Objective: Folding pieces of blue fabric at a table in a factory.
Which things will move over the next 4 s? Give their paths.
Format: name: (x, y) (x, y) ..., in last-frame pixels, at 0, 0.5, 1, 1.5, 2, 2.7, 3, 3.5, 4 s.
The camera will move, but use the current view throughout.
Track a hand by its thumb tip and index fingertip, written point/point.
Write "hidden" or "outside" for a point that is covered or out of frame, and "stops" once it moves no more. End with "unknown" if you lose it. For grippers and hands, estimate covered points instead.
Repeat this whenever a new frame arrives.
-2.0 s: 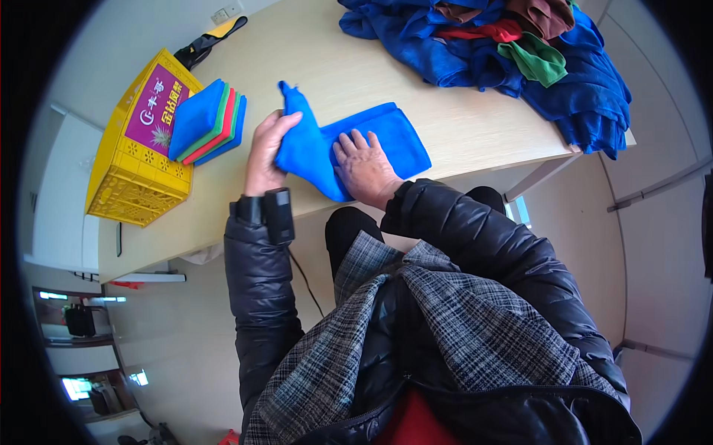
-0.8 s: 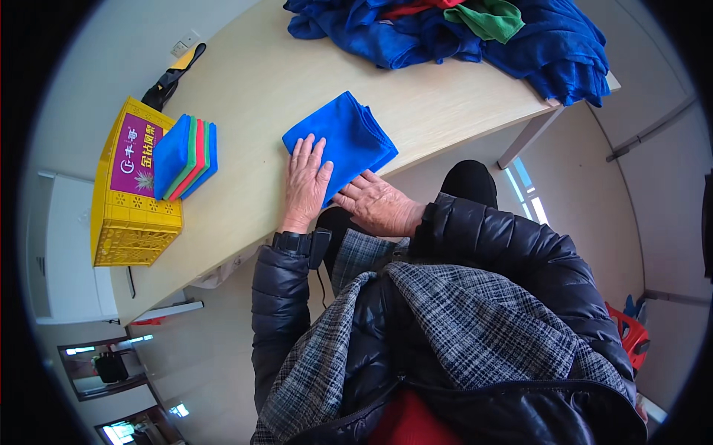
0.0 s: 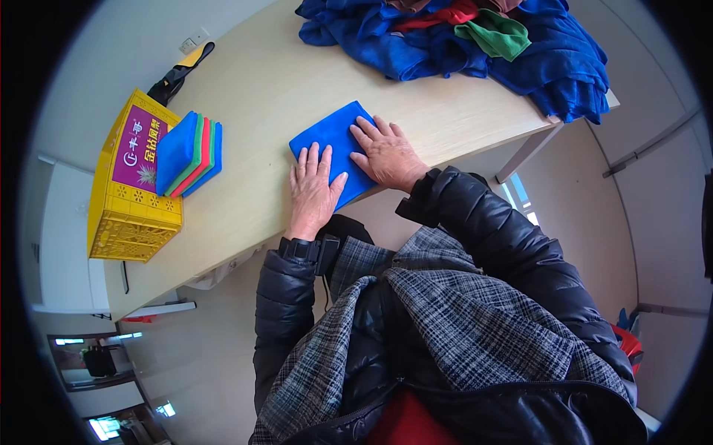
blue cloth: (339, 150) (340, 158) (332, 151) (336, 151) (340, 150) (330, 137) (341, 150) (337, 150) (351, 151)
left hand: (343, 175)/(326, 147) (331, 149)/(317, 128) (340, 197)/(324, 170) (331, 192)/(325, 169) (342, 199)/(330, 173) (347, 170)/(338, 165) (351, 172)/(327, 150) (347, 177)/(326, 153) outside
right hand: (353, 154)/(356, 126) (338, 145)/(339, 120) (339, 157)/(339, 127) (342, 158)/(341, 128) (348, 156)/(345, 127) (356, 151)/(343, 128) (355, 149)/(350, 121) (336, 151)/(332, 125) (351, 141)/(348, 115)

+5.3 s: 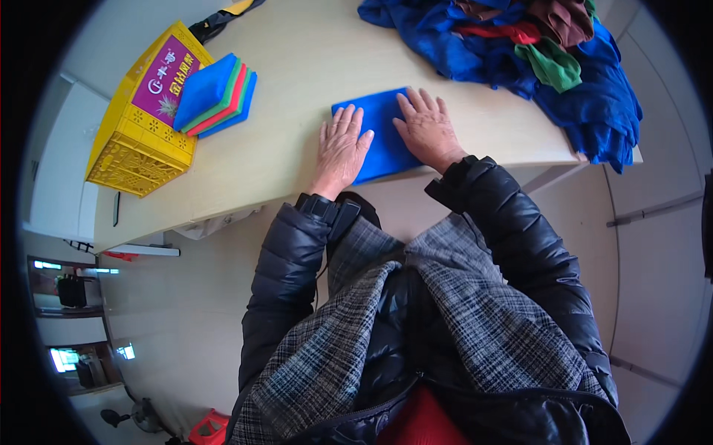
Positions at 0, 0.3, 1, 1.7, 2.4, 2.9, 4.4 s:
left hand: (371, 134)/(359, 110) (370, 146)/(359, 122) (360, 168)/(347, 146) (348, 182)/(347, 159) (372, 185)/(378, 159) (391, 137)/(379, 111) (367, 132)/(352, 106)
right hand: (394, 123)/(399, 97) (386, 139)/(387, 111) unknown

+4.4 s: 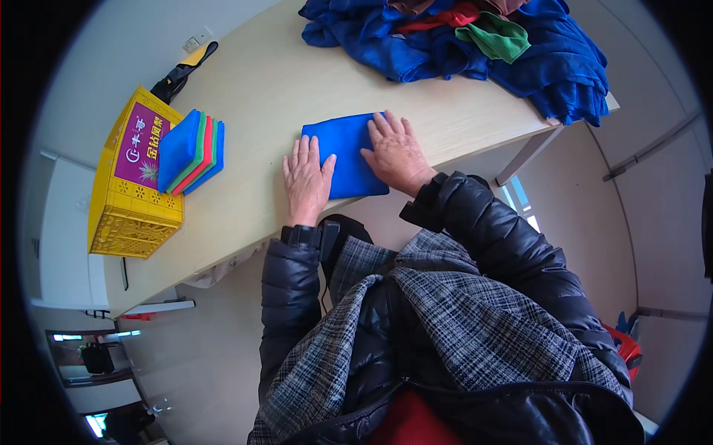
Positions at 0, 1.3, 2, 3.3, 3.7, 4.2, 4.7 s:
blue cloth: (346, 156) (343, 158) (340, 159) (342, 154) (343, 154) (347, 154) (332, 169)
left hand: (332, 156)/(312, 135) (332, 175)/(326, 154) (285, 397)/(288, 381) (349, 161)/(325, 135) (355, 148)/(337, 128) (350, 139)/(329, 120) (345, 216)/(343, 213)
right hand: (357, 151)/(367, 119) (348, 147)/(345, 122) (352, 147)/(350, 120) (344, 159)/(344, 129) (347, 163)/(348, 130) (359, 150)/(362, 120) (350, 155)/(349, 125)

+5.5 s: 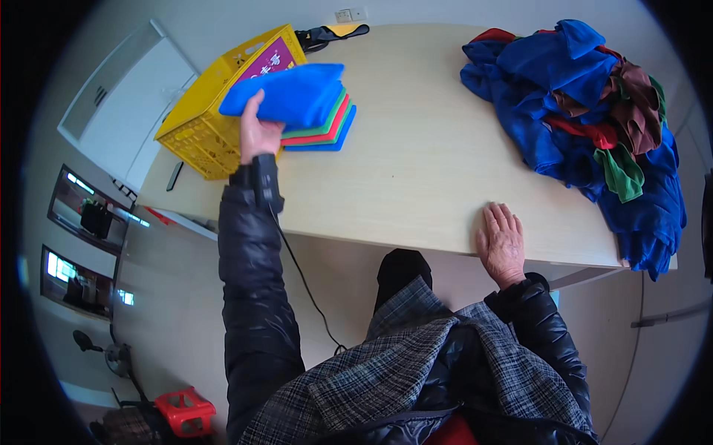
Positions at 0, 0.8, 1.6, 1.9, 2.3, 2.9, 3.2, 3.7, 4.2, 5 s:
blue cloth: (285, 95) (300, 104) stops
blue cloth with dark stain: (537, 63) (537, 63) (537, 63) (545, 61) (552, 71) (449, 199) (462, 211) (469, 175) (438, 157) (438, 131)
left hand: (259, 92)/(263, 86) (275, 111)/(287, 109) (393, 213)/(390, 217) (400, 214)/(396, 218) (399, 214)/(394, 218) (389, 216)/(385, 204) (403, 194)/(394, 185) (332, 115)/(332, 114) (232, 97)/(235, 90) (225, 90)/(229, 85)
right hand: (481, 231)/(489, 207) (476, 235)/(484, 211) (597, 107)/(596, 105) (584, 89)/(583, 90) (524, 103)/(522, 104) (495, 249)/(491, 250) (523, 259)/(516, 257) (594, 185)/(591, 180) (630, 144)/(628, 143) (627, 125)/(624, 124)

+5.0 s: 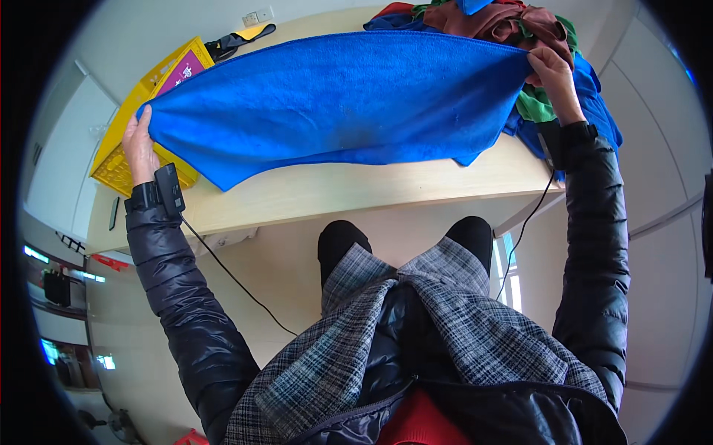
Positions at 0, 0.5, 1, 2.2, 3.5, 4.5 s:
blue cloth with dark stain: (340, 100) (338, 114) (350, 148) (368, 171) (356, 176) (355, 167)
left hand: (147, 106)/(151, 101) (147, 109)/(150, 105) (258, 36)/(260, 35) (347, 117)/(342, 108) (329, 107)/(326, 109) (319, 105)/(314, 101)
right hand: (527, 54)/(524, 55) (534, 51)/(529, 50) (396, 21)/(383, 30) (351, 96)/(353, 102) (347, 128)/(345, 119) (376, 145)/(378, 131)

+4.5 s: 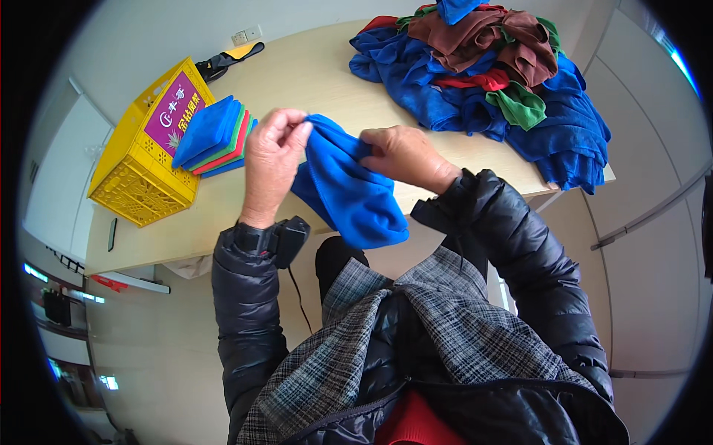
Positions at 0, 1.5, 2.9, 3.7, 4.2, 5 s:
blue cloth with dark stain: (348, 184) (329, 123) (240, 21) (247, 44) stops
blue cloth: (459, 9) (459, 9) (459, 9) (459, 9) outside (427, 4)
left hand: (310, 125)/(305, 122) (181, 107)/(184, 99) (187, 52)/(172, 55) (328, 198)/(326, 201) stops
right hand: (366, 160)/(368, 146) (453, 49)/(446, 42) (445, 181)/(447, 182) (458, 144)/(458, 144) (462, 32)/(465, 25) (418, 40)/(417, 35)

